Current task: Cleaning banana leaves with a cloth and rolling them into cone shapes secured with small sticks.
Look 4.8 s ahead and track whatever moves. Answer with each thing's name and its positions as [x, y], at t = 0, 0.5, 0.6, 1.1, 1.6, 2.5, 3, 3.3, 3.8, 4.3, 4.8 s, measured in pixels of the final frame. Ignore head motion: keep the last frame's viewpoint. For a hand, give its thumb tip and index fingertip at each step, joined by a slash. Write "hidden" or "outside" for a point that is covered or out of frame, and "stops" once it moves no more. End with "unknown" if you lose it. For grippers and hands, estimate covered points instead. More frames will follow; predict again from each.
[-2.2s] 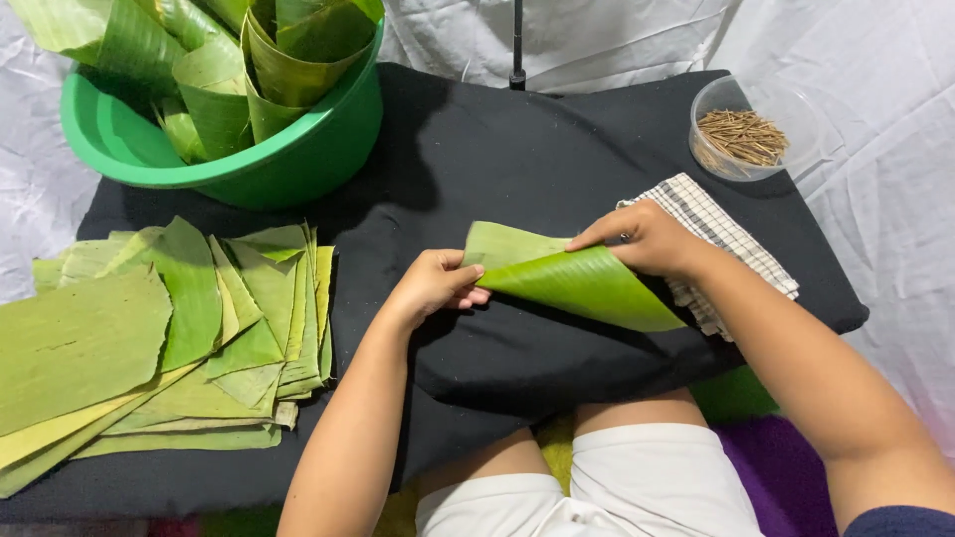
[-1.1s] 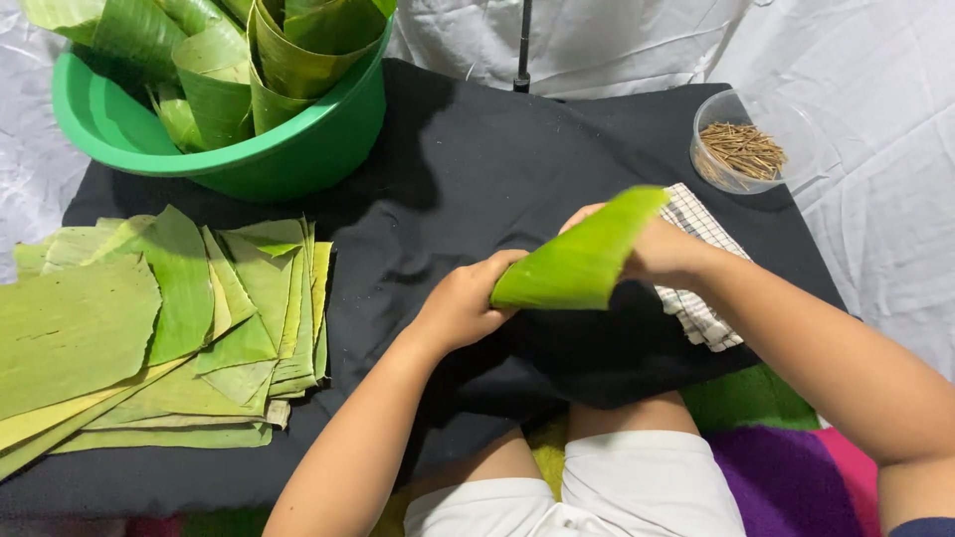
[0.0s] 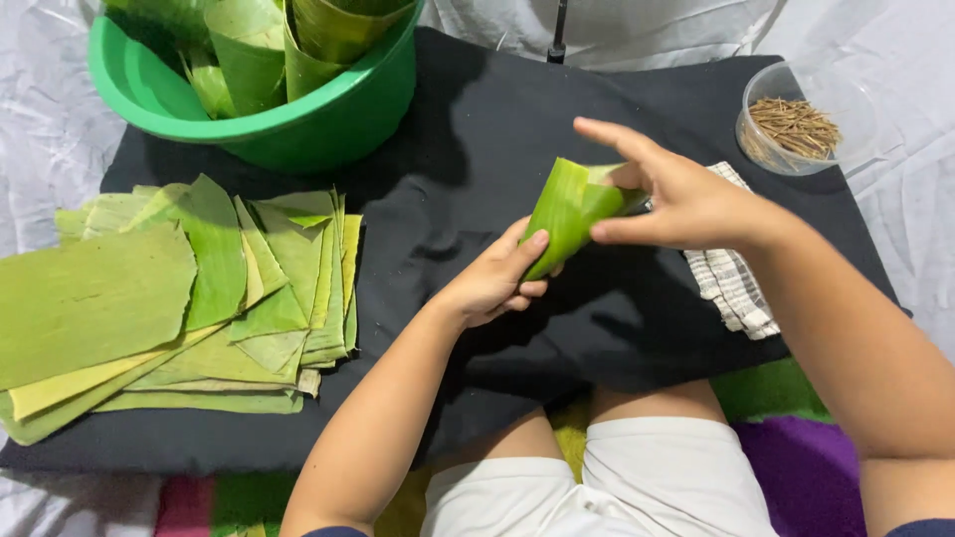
light green banana leaf: [570, 212] [574, 257] [576, 247] [599, 251] [606, 241] [576, 185] [615, 191] [607, 179] [672, 70] [656, 74] [655, 73]
left hand: [544, 227]/[553, 212] [554, 257]/[546, 222] [557, 263]/[554, 230] [563, 287]/[556, 255] [568, 291]/[552, 236] [561, 266]/[551, 248] [553, 285]/[573, 267] [570, 289]/[584, 275] [685, 173]/[673, 157] stops
right hand: [606, 240]/[578, 123] [574, 261]/[542, 169] [582, 252]/[545, 159] [584, 241]/[554, 150] [617, 230]/[583, 156] [538, 255]/[587, 142] [591, 251]/[611, 153] [668, 194]/[693, 99] [727, 172]/[724, 164] [736, 178]/[732, 170] [759, 129]/[751, 117]

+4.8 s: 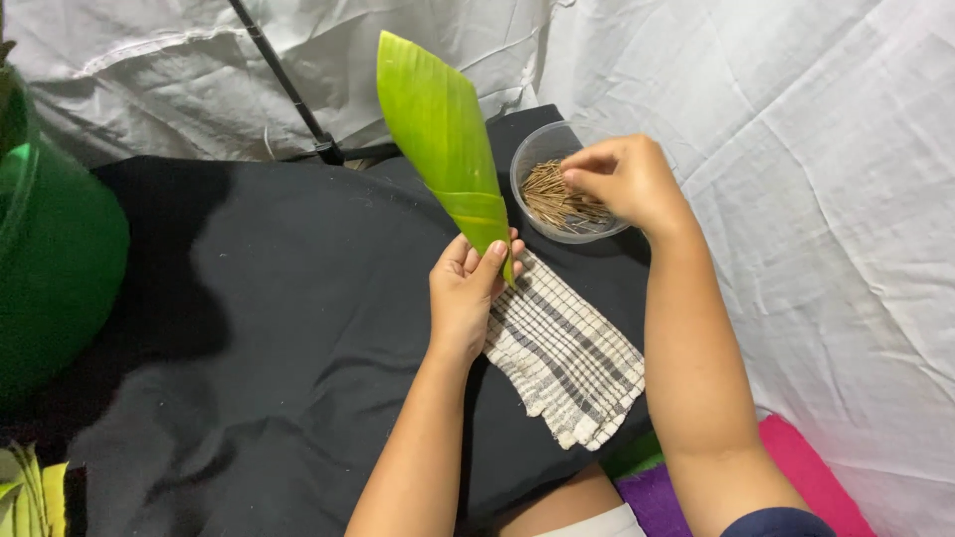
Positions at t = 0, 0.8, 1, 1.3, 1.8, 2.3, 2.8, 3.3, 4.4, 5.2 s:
light green banana leaf: [443, 142] [408, 134] [420, 130] [436, 132] [428, 132] [430, 131] [441, 124] [436, 126] [353, 205] [362, 222]
small wooden stick: [561, 173] [474, 204] [474, 206] [478, 208] [478, 212] [486, 209] [493, 204] [495, 206] hidden hidden
left hand: [503, 244]/[490, 225] [486, 231]/[466, 208] [489, 230]/[464, 202] [492, 234]/[471, 204] [491, 235]/[469, 208] [492, 234]/[474, 212] [485, 230]/[481, 217] [480, 229]/[484, 214] [435, 214]/[410, 204] [422, 227]/[384, 198]
right hand: [576, 179]/[564, 167] [482, 200]/[483, 197] [482, 198]/[481, 193] [483, 198]/[483, 193] [485, 205]/[483, 199] [492, 203]/[495, 193] [496, 201]/[501, 192] [501, 201]/[500, 197] [466, 241]/[464, 220] [472, 243]/[470, 187]

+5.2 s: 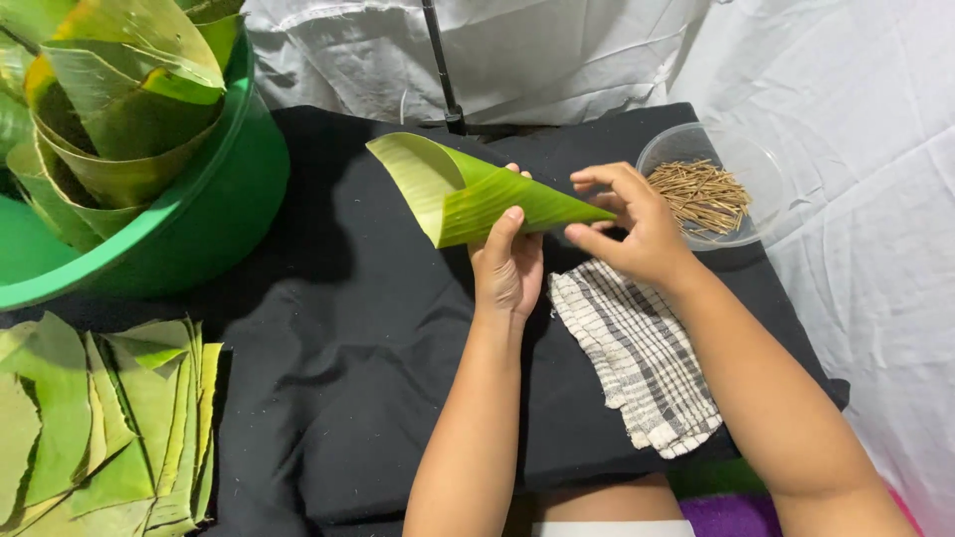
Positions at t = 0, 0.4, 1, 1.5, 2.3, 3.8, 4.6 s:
light green banana leaf: [477, 194] [485, 194] [430, 146] [50, 176] [12, 199] stops
dark green banana leaf: hidden hidden hidden hidden hidden [428, 405] [389, 410]
checkered cloth: [634, 355] [634, 355] [634, 355] [634, 355] [634, 355] [634, 355] [426, 453]
left hand: [524, 209]/[492, 179] [508, 205]/[483, 184] [406, 297]/[256, 164] [9, 209]/[3, 163] [220, 462]/[209, 400] [338, 459]/[351, 438] [347, 450]/[329, 371]
right hand: [566, 231]/[573, 179] [580, 225]/[581, 203] [491, 153]/[474, 136] [121, 180]/[134, 163] [257, 385]/[257, 360] [654, 329]/[638, 281] [523, 321]/[548, 298]

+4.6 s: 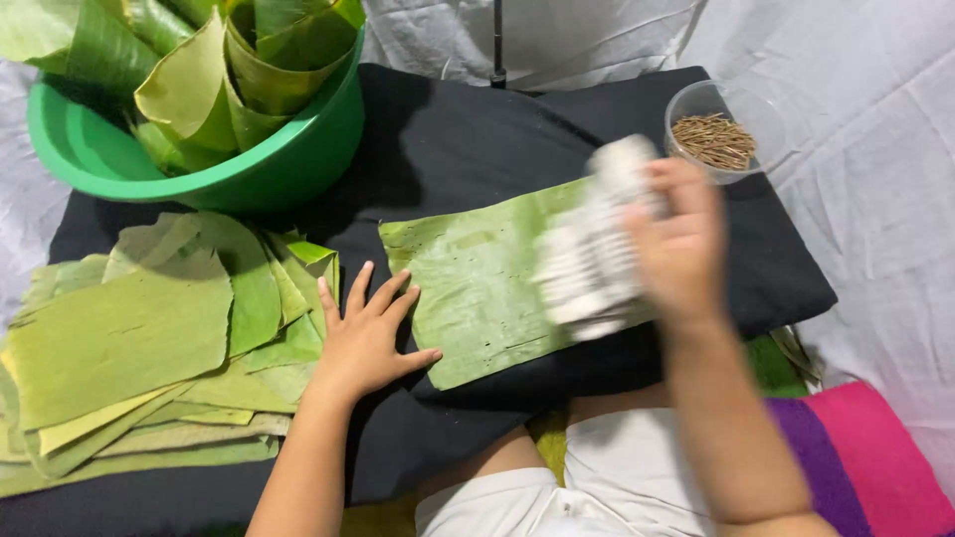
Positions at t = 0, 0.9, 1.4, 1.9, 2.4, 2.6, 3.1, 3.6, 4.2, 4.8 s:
dark green banana leaf: [507, 283] [528, 285] [494, 286] [548, 270] [548, 270] [563, 257] [563, 264] [536, 264] stops
checkered cloth: [600, 246] [638, 230] [547, 298] [781, 253] [866, 282] [866, 282] [866, 282] [753, 256] [734, 259] [436, 271]
left hand: [438, 354]/[414, 292] [441, 355]/[417, 296] [442, 357]/[413, 298] [441, 357]/[431, 303] [449, 366]/[455, 351] [450, 343]/[456, 336] [403, 240]/[418, 233] [451, 343]/[425, 274] [458, 347]/[427, 277] [453, 353]/[412, 289]
right hand: [615, 207]/[636, 186] [592, 217]/[586, 188] [492, 293]/[473, 258] [710, 237]/[684, 219] [680, 299]/[649, 268] [700, 259]/[683, 248] [668, 126]/[669, 113] [721, 240]/[720, 217] [771, 228]/[751, 207] [429, 293]/[419, 255]

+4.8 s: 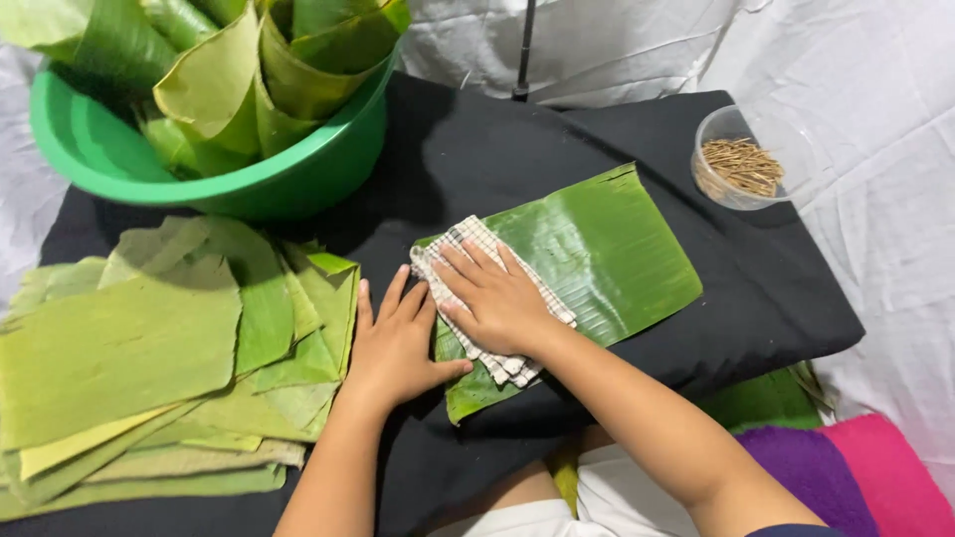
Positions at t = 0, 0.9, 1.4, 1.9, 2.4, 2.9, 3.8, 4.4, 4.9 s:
dark green banana leaf: [560, 283] [563, 284] [554, 269] [566, 279] [570, 238] [588, 268] [573, 299] [602, 324] [618, 324]
checkered cloth: [489, 298] [570, 317] [774, 278] [795, 288] stops
left hand: [469, 371]/[427, 301] [469, 363]/[436, 296] [494, 403]/[481, 320] [487, 407]/[474, 370] [456, 281]/[447, 291] [432, 232]/[424, 221] [488, 306]/[484, 309] [566, 385]/[586, 285] [589, 365]/[599, 297]
right hand: [447, 307]/[437, 266] [480, 315]/[484, 263] [714, 253]/[707, 217] [669, 311]/[649, 275] [681, 270]/[670, 249] [681, 168]/[678, 148] [618, 307]/[631, 313] [629, 361]/[615, 351] [626, 380]/[653, 267]

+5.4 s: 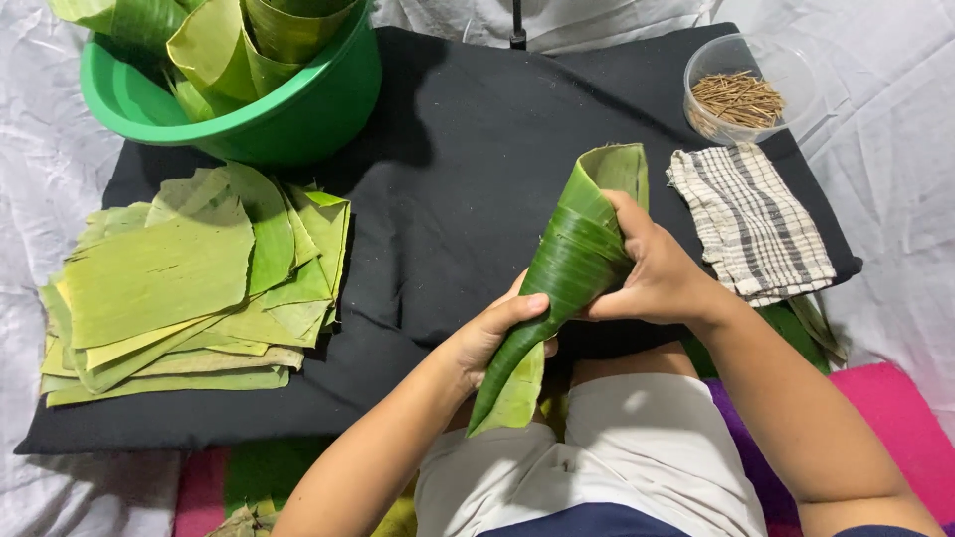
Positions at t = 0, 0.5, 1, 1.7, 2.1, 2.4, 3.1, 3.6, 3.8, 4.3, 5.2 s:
dark green banana leaf: [567, 272] [581, 253] [580, 258] [582, 113] [611, 25] [607, 45] [622, 48] [615, 36] [615, 37] [610, 39] [623, 39]
small wooden stick: hidden hidden hidden hidden hidden hidden [688, 83] [658, 97] [656, 98] hidden hidden
left hand: [542, 300]/[555, 254] [544, 353]/[503, 263] [527, 267]/[562, 316] [526, 165]/[589, 203] [584, 101]/[634, 101] [574, 105]/[628, 111] [622, 111]/[621, 91] [628, 110]/[610, 92] [629, 115]/[612, 97] [625, 114]/[609, 96] [635, 115]/[615, 98]
right hand: [574, 317]/[572, 205] [590, 290]/[591, 199] [625, 216]/[606, 216] [702, 109]/[715, 84] [707, 121]/[699, 129] [678, 152]/[683, 147] [700, 88]/[698, 77] [668, 89]/[679, 86] [664, 90]/[675, 87] [696, 66]/[703, 70] [693, 121]/[687, 117]

